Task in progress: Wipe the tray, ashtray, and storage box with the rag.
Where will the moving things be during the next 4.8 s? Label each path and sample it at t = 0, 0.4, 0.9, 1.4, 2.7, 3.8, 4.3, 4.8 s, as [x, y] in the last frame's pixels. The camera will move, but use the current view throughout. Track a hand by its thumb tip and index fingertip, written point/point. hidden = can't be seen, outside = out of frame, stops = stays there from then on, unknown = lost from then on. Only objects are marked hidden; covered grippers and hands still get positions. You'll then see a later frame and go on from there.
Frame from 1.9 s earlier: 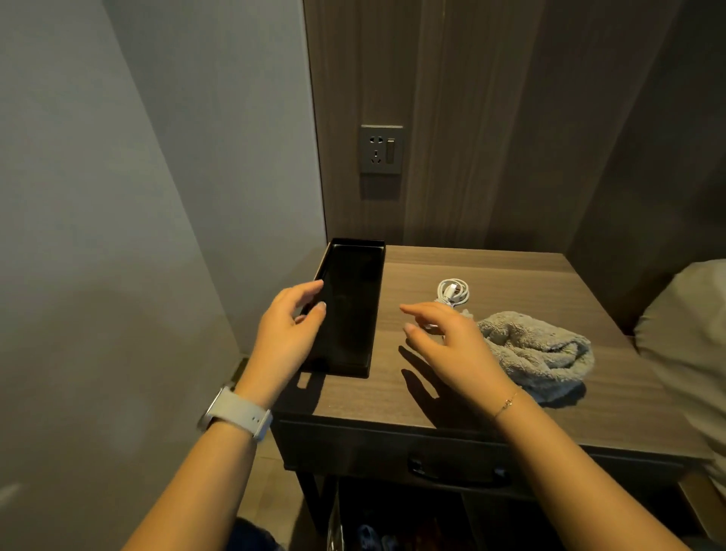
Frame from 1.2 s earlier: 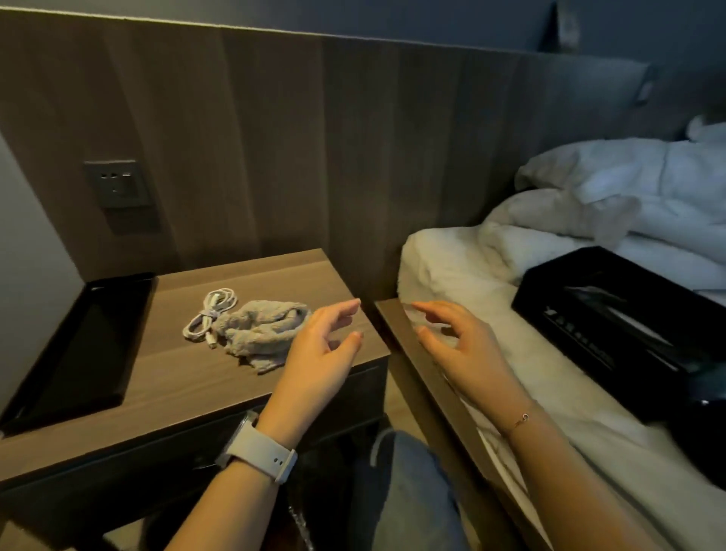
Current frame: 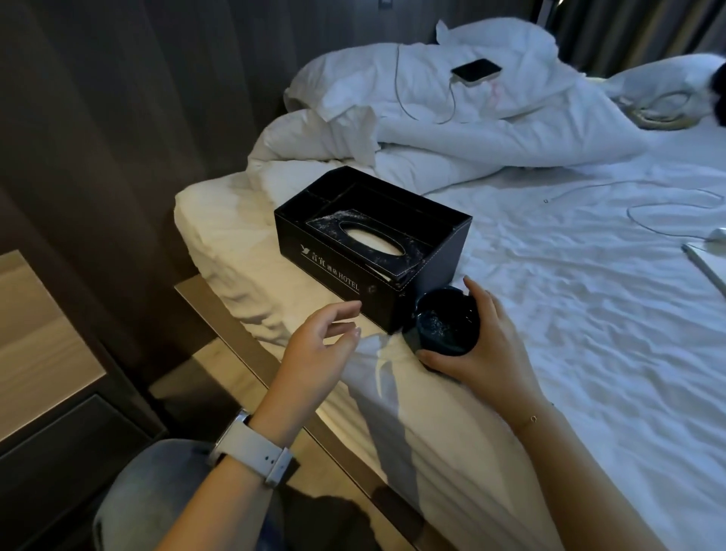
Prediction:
teal ceramic ashtray: [444, 323] [370, 345] outside outside outside outside outside outside
left hand: [357, 327]/[366, 300] [310, 324]/[330, 324] outside outside outside outside outside outside
right hand: [420, 355]/[464, 278] [339, 409]/[381, 285] outside outside outside outside outside outside

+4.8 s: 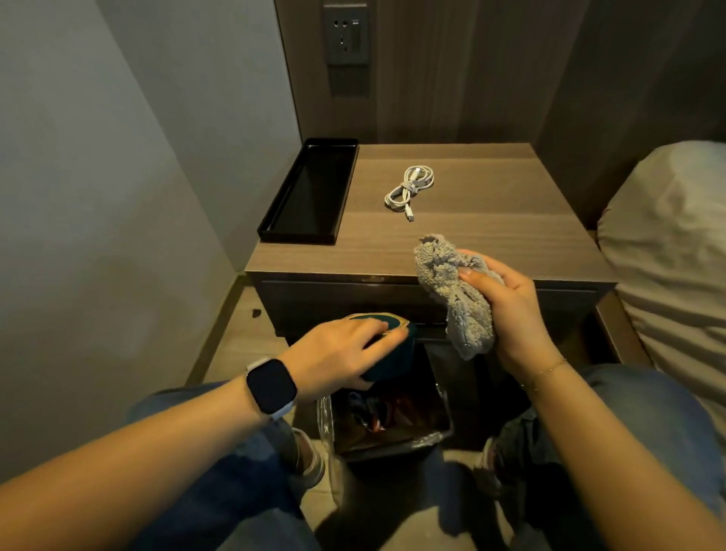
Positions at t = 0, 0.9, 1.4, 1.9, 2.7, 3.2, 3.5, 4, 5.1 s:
teal ceramic ashtray: [383, 345] [398, 268] [394, 261] [404, 238] [383, 255] [390, 239] [409, 253] [389, 243] [373, 241]
gray rag: [458, 294] [455, 243] [477, 247] [412, 273] [432, 253] [454, 258] [467, 251] [405, 262] [388, 220]
left hand: [367, 379]/[400, 322] [374, 229]/[393, 221] [357, 242]/[380, 246] [374, 237]/[413, 248] [364, 253]/[380, 259] [396, 240]/[352, 233] [385, 224]/[384, 234] [366, 245]/[400, 250] [370, 232]/[352, 202]
right hand: [460, 271]/[453, 253] [453, 227]/[436, 192] [479, 230]/[468, 204] [421, 300]/[403, 265] [435, 257]/[420, 219] [457, 244]/[448, 202] [470, 234]/[463, 200] [411, 295]/[394, 255] [399, 248]/[395, 242]

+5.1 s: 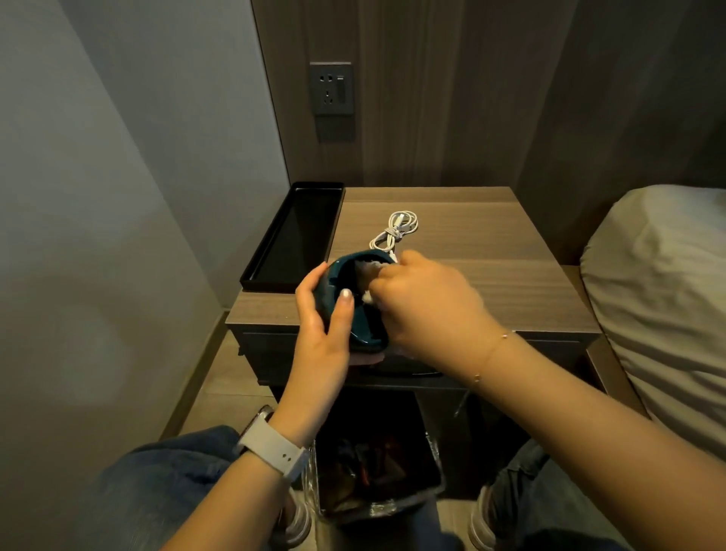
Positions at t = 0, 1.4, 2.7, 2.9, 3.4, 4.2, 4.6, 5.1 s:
teal ceramic ashtray: [354, 300] [365, 314] [381, 293] [378, 283] [363, 281] [356, 312] [368, 291] [361, 295]
gray rag: [369, 278] [416, 292] [428, 327] [426, 326] [443, 276] [406, 339] [416, 316] [411, 310]
left hand: [350, 292]/[332, 261] [360, 331]/[348, 274] [379, 327]/[380, 271] [367, 287]/[344, 249] [328, 252]/[352, 263] [336, 278]/[355, 293] [325, 280]/[364, 285] [332, 272]/[369, 281]
right hand: [380, 307]/[376, 300] [407, 266]/[389, 257] [396, 266]/[381, 273] [401, 271]/[389, 267] [434, 235]/[430, 228] [398, 334]/[383, 332] [413, 293]/[412, 273] [405, 323]/[395, 273]

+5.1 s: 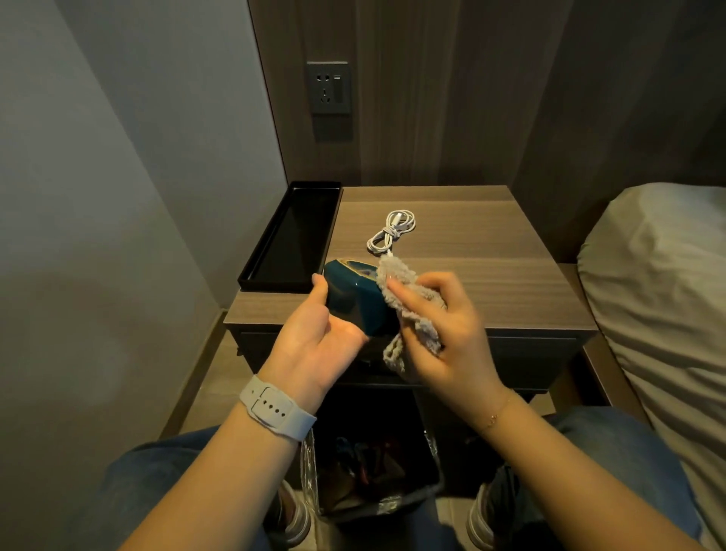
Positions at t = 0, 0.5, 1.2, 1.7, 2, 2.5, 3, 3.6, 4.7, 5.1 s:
teal ceramic ashtray: [358, 294] [357, 255] [349, 178] [310, 185] [315, 185] [372, 181] [377, 189] stops
gray rag: [408, 309] [459, 289] [468, 290] stops
left hand: [330, 272]/[367, 281] [361, 243]/[362, 238] [347, 181]/[350, 179] [313, 193]/[314, 188] [317, 190]/[319, 183] [372, 184]/[374, 176] [379, 189]/[379, 167] [430, 228]/[433, 194] outside outside
right hand: [403, 322]/[392, 273] [440, 275]/[428, 257] [400, 198]/[391, 188] [358, 198]/[349, 186] [361, 200]/[352, 190] [403, 195]/[396, 182] [417, 196]/[410, 182] [483, 231]/[476, 198] outside outside

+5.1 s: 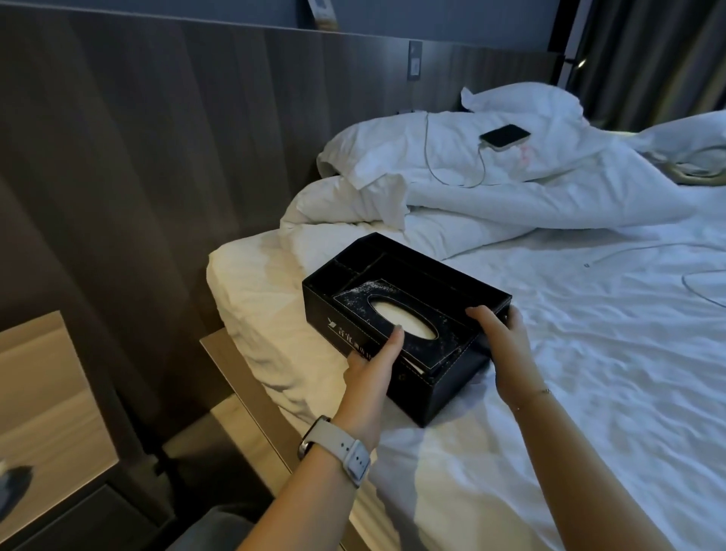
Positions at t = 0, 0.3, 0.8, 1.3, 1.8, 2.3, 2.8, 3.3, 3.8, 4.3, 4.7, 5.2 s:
black tissue storage box: [403, 323] [402, 320] [233, 302] outside outside outside stops
left hand: [409, 326]/[378, 335] [404, 336]/[381, 331] [213, 322]/[209, 316] outside outside outside outside outside outside outside outside outside
right hand: [466, 307]/[478, 306] [470, 305]/[478, 303] [314, 276]/[325, 268] [38, 309]/[110, 291] outside/[60, 301] [1, 321]/[46, 308] outside outside outside outside outside outside

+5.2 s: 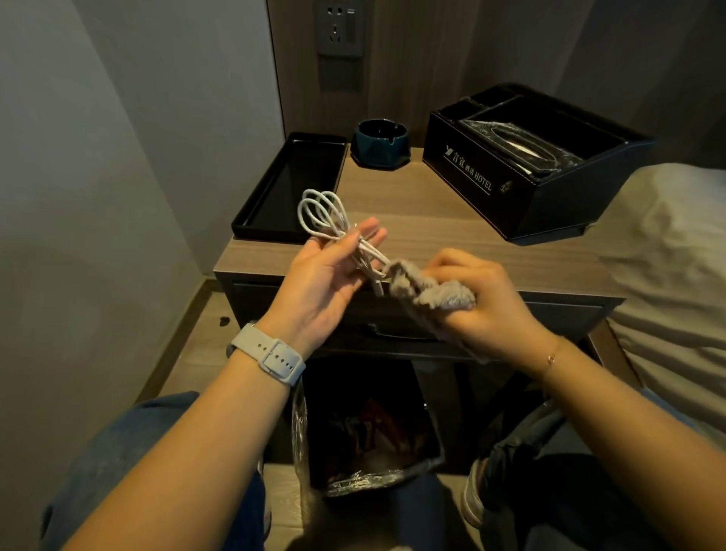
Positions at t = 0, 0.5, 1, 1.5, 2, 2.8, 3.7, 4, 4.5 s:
gray rag: [429, 292] [385, 237] [377, 203] [399, 239] [408, 258] [395, 245] [615, 205] [601, 215] [609, 215]
coiled white cable: [344, 235] [340, 245] [353, 251] [360, 272] [357, 246] [310, 172] stops
black tissue storage box: [533, 160] [533, 160] [533, 160] [533, 160] [533, 160] [533, 160] [533, 160] [530, 151] [522, 181]
left hand: [359, 237]/[364, 223] [367, 248]/[366, 235] [368, 259]/[380, 244] [375, 265]/[393, 251] [384, 250]/[381, 227] [317, 180]/[300, 173] [595, 162]/[583, 135] [577, 170]/[584, 161] [619, 210]/[626, 196]
right hand: [409, 302]/[403, 289] [373, 244]/[372, 232] [369, 212]/[366, 197] [388, 247]/[390, 252] [394, 260]/[394, 262] [395, 215]/[394, 197] [664, 175]/[669, 160] [661, 178]/[668, 171] [676, 189]/[654, 179]

